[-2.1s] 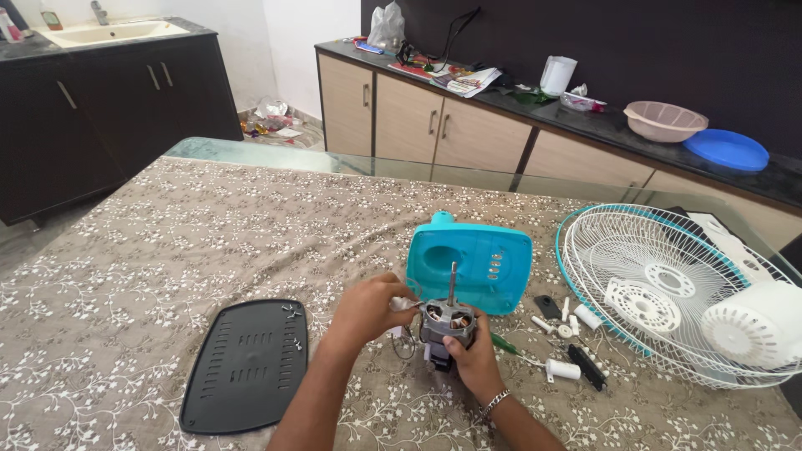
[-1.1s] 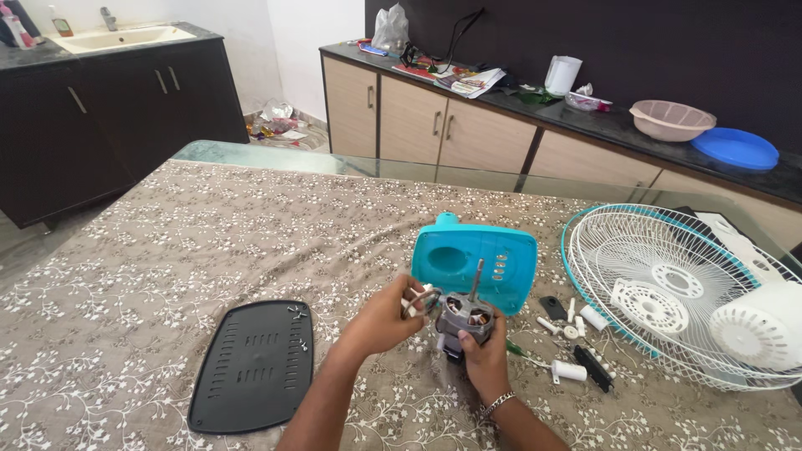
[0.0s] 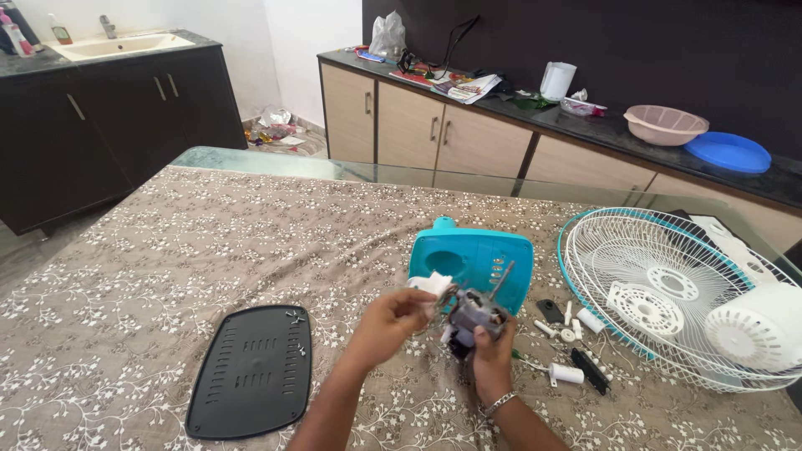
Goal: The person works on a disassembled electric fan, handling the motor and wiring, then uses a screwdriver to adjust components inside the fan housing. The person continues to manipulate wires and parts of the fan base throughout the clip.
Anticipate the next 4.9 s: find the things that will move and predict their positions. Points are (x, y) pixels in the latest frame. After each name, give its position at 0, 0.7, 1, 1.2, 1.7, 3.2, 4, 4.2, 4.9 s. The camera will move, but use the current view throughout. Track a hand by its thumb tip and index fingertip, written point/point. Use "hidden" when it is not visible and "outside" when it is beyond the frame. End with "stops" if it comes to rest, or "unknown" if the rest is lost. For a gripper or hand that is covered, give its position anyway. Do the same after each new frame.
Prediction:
grey fan motor with wires and white bracket: (474, 321) (493, 325) (493, 335) (494, 338) (481, 347) (495, 328) (480, 321) (476, 319) (470, 318)
left hand: (427, 314)/(432, 302) (428, 297)/(450, 305) (444, 300)/(464, 301) (436, 308)/(460, 316) (425, 310)/(430, 310) (385, 266)/(392, 271) (460, 326)/(446, 310) (445, 321)/(441, 322) (413, 311)/(414, 317)
right hand: (478, 325)/(494, 308) (524, 320)/(477, 307) (523, 317)/(472, 307) (524, 327)/(469, 314) (526, 355)/(467, 320) (531, 322)/(479, 303) (504, 338)/(488, 301) (487, 338)/(497, 298) (456, 337)/(492, 302)

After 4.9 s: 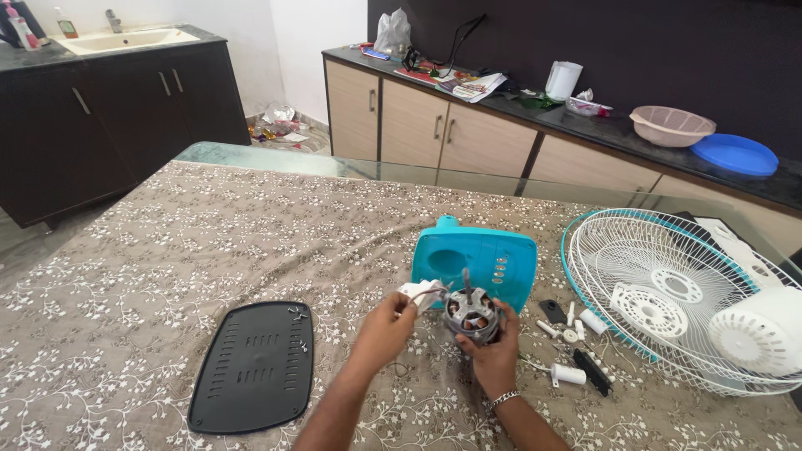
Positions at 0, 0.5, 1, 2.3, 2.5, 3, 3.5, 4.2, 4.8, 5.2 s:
grey fan motor with wires and white bracket: (471, 317) (459, 322) (466, 318) (467, 324) (459, 308) (430, 270) (366, 255) (348, 242) (353, 246) (376, 247)
left hand: (414, 309)/(415, 315) (399, 306)/(397, 314) (382, 293)/(398, 279) (400, 367)/(405, 299) (429, 358)/(426, 331) (379, 338)/(368, 353) (328, 291)/(342, 294) (355, 310)/(360, 310) (356, 295)/(363, 292) (363, 276)/(371, 270)
right hand: (457, 336)/(494, 300) (448, 346)/(481, 305) (454, 338)/(488, 302) (505, 330)/(460, 308) (497, 316)/(459, 290) (427, 277)/(455, 251) (352, 260)/(387, 236) (345, 237)/(373, 229) (345, 249)/(381, 226) (382, 274)/(400, 261)

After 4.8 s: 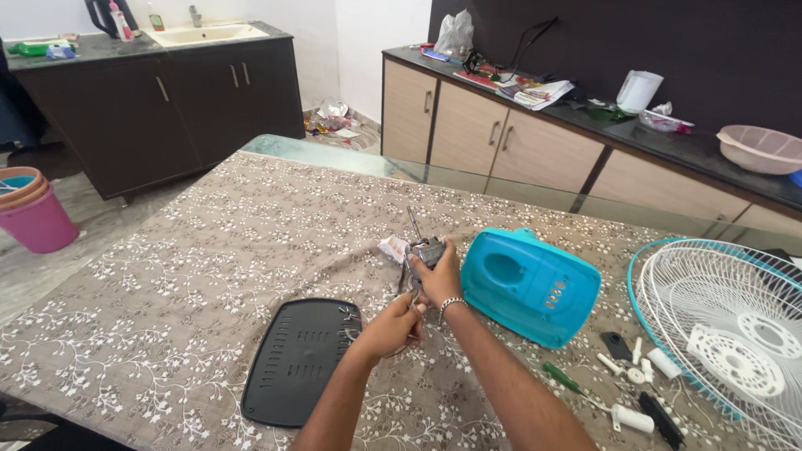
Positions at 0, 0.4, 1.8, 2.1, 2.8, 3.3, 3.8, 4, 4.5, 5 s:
grey fan motor with wires and white bracket: (425, 257) (464, 268) (498, 274) stops
turquoise plastic fan base with neck: (529, 284) (529, 284) (538, 337) (568, 347) (560, 290) (533, 279) (545, 279) stops
left hand: (422, 308)/(429, 305) (434, 290)/(441, 284) (474, 295)/(467, 299) (487, 321)/(486, 315) (429, 287)/(435, 303) (449, 297)/(460, 309) (467, 293)/(442, 291) (499, 374)/(493, 326) (517, 440)/(521, 387) (490, 355)/(498, 330)
right hand: (411, 258)/(449, 238) (452, 289)/(470, 277) (529, 406)/(521, 395) (513, 367)/(537, 335) (612, 273)/(606, 258) (568, 270)/(579, 254) (473, 373)/(477, 365) (467, 365)/(460, 351) (453, 351)/(430, 330) (453, 382)/(441, 364)

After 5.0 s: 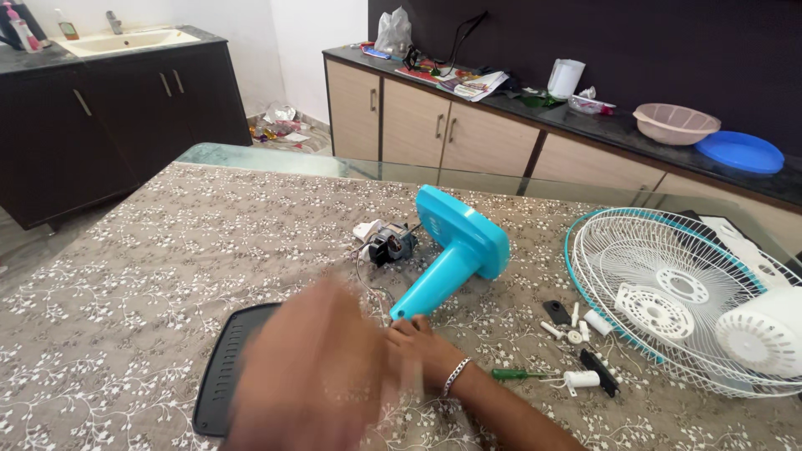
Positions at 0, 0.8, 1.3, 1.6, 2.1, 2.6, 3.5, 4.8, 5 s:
turquoise plastic fan base with neck: (459, 251) (459, 251) (459, 251) (459, 251) (459, 251) (459, 251) (459, 251) (469, 248) (447, 228)
left hand: (374, 316)/(383, 293) (402, 296)/(391, 305) (389, 287)/(382, 301) (406, 311)/(417, 285) (430, 322)/(427, 313) (460, 294)/(446, 304) (391, 246)/(399, 278) (443, 315)/(422, 283) (455, 287)/(433, 271)
right hand: (398, 362)/(385, 347) (403, 371)/(393, 360) (416, 339)/(404, 337) (456, 294)/(446, 300) (466, 304)/(451, 292) (414, 334)/(422, 300) (410, 321)/(401, 330) (467, 314)/(459, 328) (470, 314)/(463, 325)

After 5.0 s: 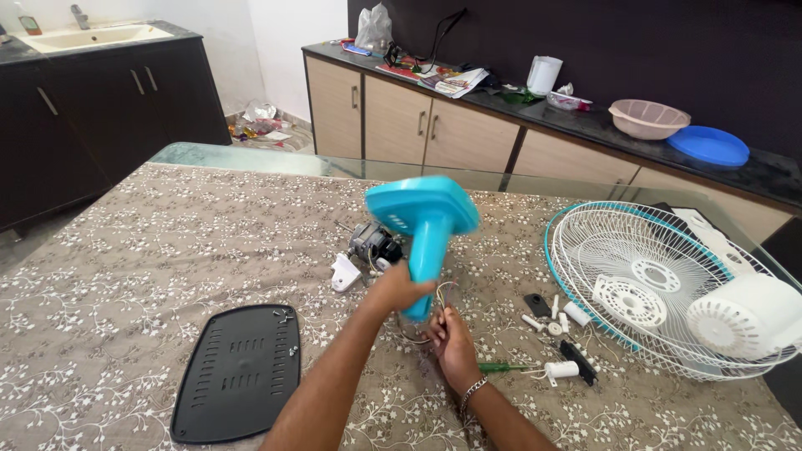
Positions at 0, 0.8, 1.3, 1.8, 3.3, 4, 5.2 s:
turquoise plastic fan base with neck: (426, 225) (447, 227) (450, 234) (435, 218) (432, 221) (421, 221) (420, 219)
left hand: (434, 285)/(413, 269) (407, 255)/(448, 248) (417, 250)/(442, 260) (399, 257)/(428, 255) (421, 284)/(404, 266) (416, 280)/(418, 274) (429, 290)/(428, 288)
right hand: (450, 311)/(443, 322) (459, 305)/(447, 303) (454, 306)/(448, 299) (464, 299)/(462, 294) (437, 312)/(444, 290) (450, 309)/(448, 292) (435, 313)/(433, 301)

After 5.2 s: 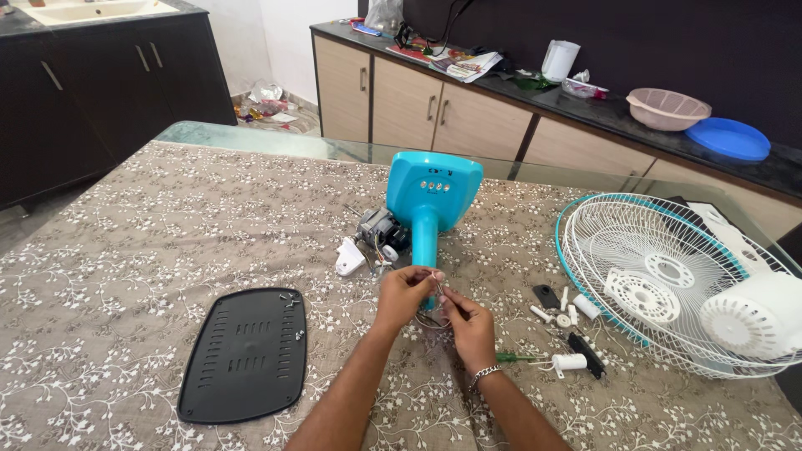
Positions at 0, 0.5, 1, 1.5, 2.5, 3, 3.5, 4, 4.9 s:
left hand: (439, 277)/(438, 276) (435, 273)/(437, 267) (431, 283)/(436, 276) (427, 290)/(430, 285) (426, 303)/(429, 294) (425, 293)/(427, 289) (428, 285)/(429, 281) (431, 284)/(433, 280) (438, 264)/(419, 265)
right hand: (444, 301)/(442, 289) (451, 298)/(446, 288) (453, 296)/(450, 284) (448, 299)/(443, 287) (437, 308)/(436, 302) (430, 316)/(433, 294) (432, 314)/(439, 285) (444, 300)/(445, 298) (441, 303)/(438, 319)

